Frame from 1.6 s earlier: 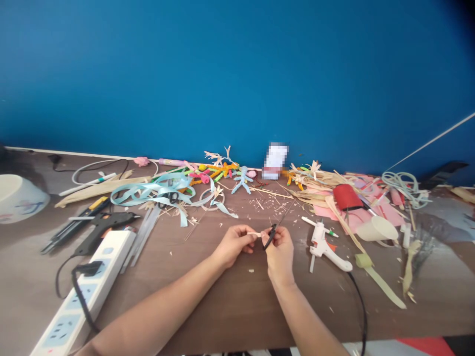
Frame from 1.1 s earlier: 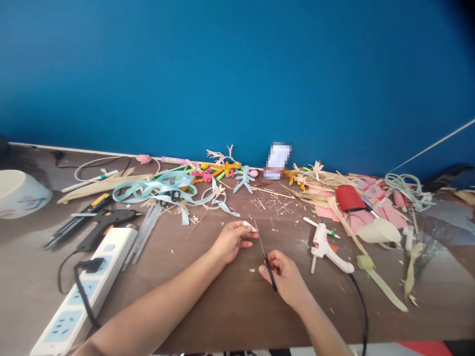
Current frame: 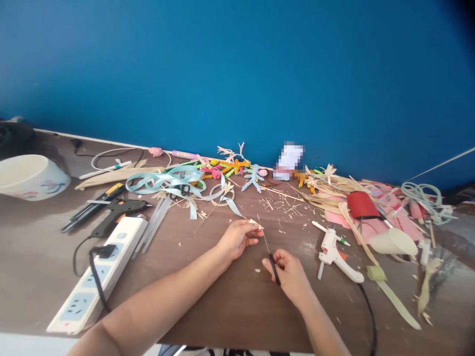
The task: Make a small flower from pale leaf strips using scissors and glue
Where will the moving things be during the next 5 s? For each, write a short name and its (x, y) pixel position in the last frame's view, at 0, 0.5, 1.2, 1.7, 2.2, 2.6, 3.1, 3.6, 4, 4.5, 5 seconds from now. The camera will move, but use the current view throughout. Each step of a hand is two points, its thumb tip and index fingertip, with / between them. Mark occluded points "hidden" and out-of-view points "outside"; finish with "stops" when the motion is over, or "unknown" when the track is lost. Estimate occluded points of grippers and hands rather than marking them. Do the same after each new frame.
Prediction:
black-handled scissors: (270, 253) (273, 254) (297, 269) (298, 270) (299, 272) (294, 273) (296, 243) (283, 235) (281, 234) (276, 248) (275, 254)
small pale leaf piece: (255, 224) (256, 225) (266, 243) (267, 245) (268, 246) (269, 255) (268, 247) (269, 243) (267, 243) (260, 227) (261, 227)
left hand: (259, 226)/(258, 228) (261, 226)/(260, 230) (271, 248)/(268, 249) (271, 252)/(268, 253) (271, 256)/(268, 256) (269, 266)/(271, 266) (271, 254)/(269, 255) (272, 250)/(272, 249) (271, 241)/(268, 244) (262, 226)/(260, 230) (262, 228)/(260, 230)
right hand: (262, 261)/(275, 269) (267, 259)/(276, 268) (303, 279)/(308, 289) (305, 280)/(310, 292) (306, 281)/(309, 293) (303, 279)/(302, 293) (280, 254)/(287, 245) (270, 240)/(279, 236) (268, 237)/(277, 233) (267, 252)/(274, 253) (270, 265)/(283, 267)

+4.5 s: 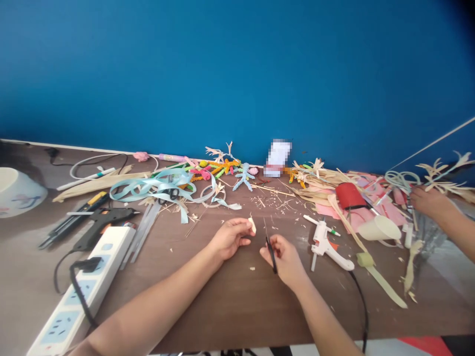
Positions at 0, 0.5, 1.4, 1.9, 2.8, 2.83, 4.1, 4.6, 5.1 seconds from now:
black-handled scissors: (269, 244) (268, 251) (270, 251) (269, 251) (282, 234) (280, 233) (277, 251) (276, 256) (277, 256)
small pale leaf piece: (252, 225) (253, 225) (253, 226) (253, 225) (259, 237) (259, 237) (257, 232) stops
left hand: (254, 224)/(252, 228) (254, 226)/(252, 228) (254, 226)/(252, 228) (254, 225)/(252, 229) (262, 236)/(259, 239) (262, 237)/(259, 240) (257, 228)/(254, 230) (258, 232)/(255, 232) (258, 231)/(255, 233)
right hand: (260, 250)/(268, 249) (264, 262)/(277, 263) (266, 261)/(282, 265) (265, 261)/(280, 266) (267, 239)/(274, 235) (265, 239)/(272, 235) (266, 253)/(272, 250) (274, 270)/(284, 265) (274, 269)/(289, 267)

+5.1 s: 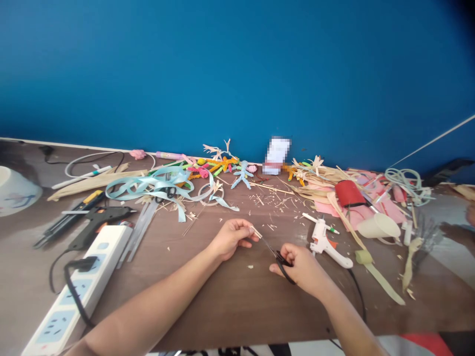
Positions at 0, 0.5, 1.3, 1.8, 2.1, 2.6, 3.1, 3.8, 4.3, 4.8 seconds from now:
black-handled scissors: (275, 254) (274, 254) (278, 249) (264, 252) (257, 253) (258, 252) (272, 247) (362, 247) (369, 260) (358, 264)
small pale leaf piece: (255, 231) (255, 230) (255, 230) (245, 214) (244, 212) (244, 213) (247, 219) (252, 230) (252, 232) (254, 227)
left hand: (256, 230)/(253, 231) (256, 229)/(254, 232) (255, 227)/(252, 230) (242, 216)/(243, 215) (241, 215)/(242, 213) (241, 215)/(241, 214) (245, 218)/(244, 218) (254, 228)/(249, 228) (257, 231)/(251, 229) (257, 229)/(255, 229)
right hand: (272, 267)/(287, 265) (271, 266)/(288, 266) (272, 256)/(281, 263) (262, 258)/(261, 270) (255, 258)/(255, 270) (256, 257)/(255, 269) (264, 251)/(271, 257) (352, 249)/(375, 263) (363, 270)/(376, 271) (377, 282)/(373, 274)

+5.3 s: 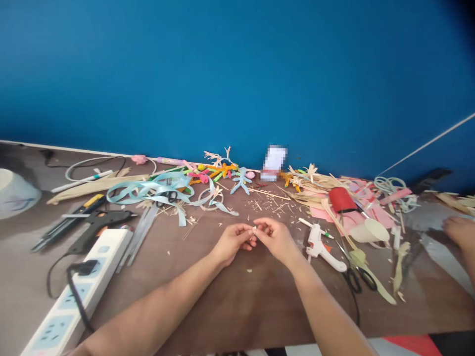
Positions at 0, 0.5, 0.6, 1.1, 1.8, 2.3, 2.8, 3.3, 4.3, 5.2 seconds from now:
small pale leaf piece: (255, 229) (255, 229) (255, 228) (252, 231) (255, 230) (256, 229) (252, 221) (250, 221) (253, 227) (254, 233)
thin wooden stick: (269, 195) (269, 195) (269, 195) (269, 195) (269, 195) (269, 195) (265, 192) (263, 198) (248, 215) (251, 219)
left hand: (256, 231)/(256, 233) (256, 232)/(255, 234) (256, 232)/(254, 235) (256, 234)/(254, 231) (256, 233)/(257, 232) (256, 233)/(258, 232) (250, 224)/(248, 226) (247, 223)/(245, 225) (255, 230)/(253, 232) (256, 233)/(254, 237)
right hand: (256, 231)/(253, 224) (257, 223)/(256, 226) (255, 223)/(256, 227) (254, 227)/(259, 235) (255, 230)/(258, 234) (257, 229)/(257, 231) (274, 197)/(273, 196) (277, 206)/(275, 205) (256, 226)/(255, 237) (258, 230)/(258, 242)

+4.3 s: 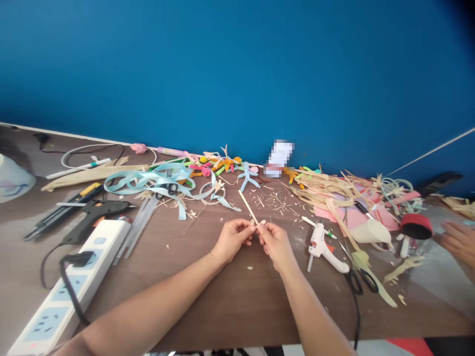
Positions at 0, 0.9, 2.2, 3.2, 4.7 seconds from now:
small pale leaf piece: (256, 224) (257, 231) (256, 228) (257, 226) (259, 235)
thin wooden stick: (251, 212) (254, 216) (250, 217) (273, 213) (268, 211)
right hand: (259, 224)/(258, 234) (261, 228)/(260, 240) (257, 227)/(258, 244) (263, 224)/(262, 225) (263, 226)/(264, 226)

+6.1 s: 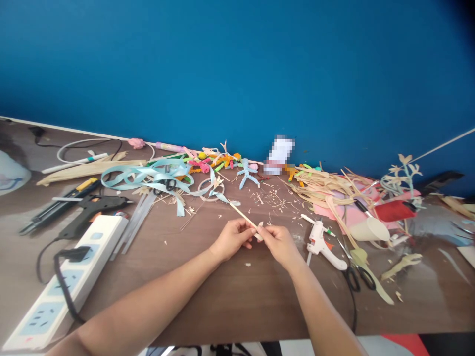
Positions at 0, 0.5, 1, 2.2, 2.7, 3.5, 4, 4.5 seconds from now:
small pale leaf piece: (258, 232) (258, 236) (254, 224) (256, 220) (258, 223) (260, 221) (259, 220) (256, 219)
thin wooden stick: (246, 218) (253, 223) (278, 202) (274, 226) (276, 219) (277, 214) (273, 214) (287, 219)
left hand: (260, 230)/(258, 231) (260, 231)/(258, 233) (254, 223)/(251, 225) (255, 220)/(252, 221) (256, 223)/(255, 225) (259, 226)/(257, 227) (257, 224)/(255, 227) (256, 224)/(254, 225)
right hand: (258, 227)/(259, 243) (261, 228)/(263, 247) (288, 209)/(281, 224) (265, 226)/(263, 228) (260, 227)/(259, 229) (261, 223)/(261, 226) (257, 223)/(257, 223) (277, 215)/(273, 218)

